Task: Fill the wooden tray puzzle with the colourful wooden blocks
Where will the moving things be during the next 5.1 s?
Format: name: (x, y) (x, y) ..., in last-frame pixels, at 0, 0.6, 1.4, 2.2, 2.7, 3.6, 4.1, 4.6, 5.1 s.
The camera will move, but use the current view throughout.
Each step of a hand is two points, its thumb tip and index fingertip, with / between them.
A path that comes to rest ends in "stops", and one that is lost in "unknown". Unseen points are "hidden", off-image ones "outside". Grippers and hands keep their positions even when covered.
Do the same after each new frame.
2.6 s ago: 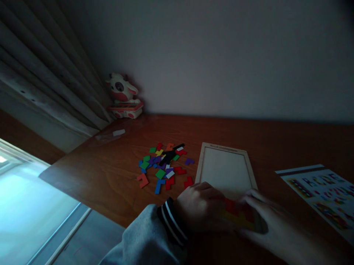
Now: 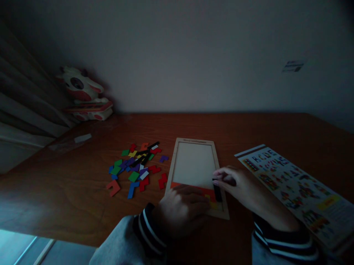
black straight block: (217, 192) (218, 197) (219, 205) stops
red zigzag block: (163, 181) (163, 181) (163, 181) (163, 181) (163, 181) (163, 181) (157, 193) (161, 200) (206, 175)
red zigzag block: (144, 183) (144, 183) (144, 183) (144, 183) (144, 183) (146, 184) (147, 183) (149, 184) (163, 182)
left hand: (209, 215)/(210, 211) (210, 214)/(212, 209) (176, 180)/(181, 176) (147, 174)/(145, 164) (123, 189)/(127, 175) (146, 187)/(154, 181) (145, 184)/(153, 181) (149, 186)/(158, 183) (162, 184)/(171, 179)
right hand: (215, 179)/(213, 177) (215, 181)/(216, 185) (220, 175)/(216, 168) (219, 176)/(215, 165) (211, 176)/(209, 167) (181, 191)/(175, 180) (160, 205)/(154, 201) (166, 205)/(153, 189) (212, 181)/(204, 169)

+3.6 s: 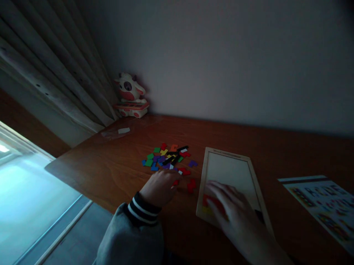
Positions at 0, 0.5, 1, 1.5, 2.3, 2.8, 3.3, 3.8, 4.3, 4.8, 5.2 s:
red zigzag block: (191, 186) (185, 194) (190, 202) (243, 191) (231, 187) (232, 191) (237, 195) (233, 190) (236, 191) stops
red zigzag block: (176, 183) (176, 182) (180, 184) (195, 185) (205, 184) hidden hidden hidden hidden hidden hidden
left hand: (175, 185)/(183, 182) (175, 183)/(182, 181) (179, 185)/(187, 185) (193, 187)/(202, 185) (206, 195)/(216, 195) (207, 194)/(214, 195) (208, 194)/(214, 196) (208, 195)/(214, 197) (208, 195)/(214, 197) (208, 195)/(216, 196) (228, 209)/(231, 207)
right hand: (212, 200)/(205, 187) (187, 207)/(182, 201) (196, 210)/(186, 189) (251, 200)/(242, 184) (251, 198)/(241, 187) (235, 194)/(228, 189) (240, 199)/(234, 193) (240, 195)/(231, 189) (236, 194)/(231, 188) (243, 196)/(235, 185) (244, 194)/(238, 182)

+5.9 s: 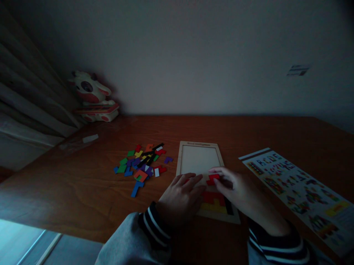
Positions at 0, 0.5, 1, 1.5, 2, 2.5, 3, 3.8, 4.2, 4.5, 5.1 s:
red zigzag block: (213, 179) (215, 185) (217, 187) (224, 187) hidden hidden hidden hidden hidden hidden hidden
red zigzag block: hidden hidden hidden (190, 180) (197, 182) (198, 181) (208, 177) (212, 185) (213, 186) (215, 190) (210, 192)
left hand: (202, 198)/(208, 189) (202, 197)/(205, 190) (201, 197)/(204, 190) (189, 189)/(193, 184) (187, 185)/(195, 180) (185, 188)/(199, 179) (191, 193)/(203, 185) (207, 200)/(213, 196) (207, 201)/(212, 198) (206, 203)/(212, 200) (196, 196)/(207, 191)
right hand: (214, 180)/(207, 176) (215, 183)/(214, 182) (217, 186)/(223, 187) (213, 186)/(217, 181) (201, 186)/(194, 179) (203, 184)/(194, 177) (211, 177)/(204, 172) (216, 178)/(213, 183) (215, 179)/(215, 182) (214, 178)/(215, 185) (212, 182)/(215, 185)

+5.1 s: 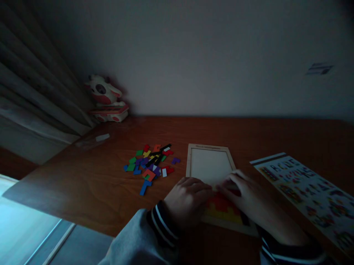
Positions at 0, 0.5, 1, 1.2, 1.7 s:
red zigzag block: (169, 170) (175, 175) (192, 181) (202, 185) (212, 174)
left hand: (204, 198)/(216, 194) (174, 176)/(177, 170) (189, 182)/(193, 179) (203, 189)/(203, 183) (200, 188)/(203, 187)
right hand: (221, 185)/(224, 188) (222, 185)/(225, 188) (214, 187)/(212, 183) (204, 192)/(201, 186) (223, 177)/(219, 177)

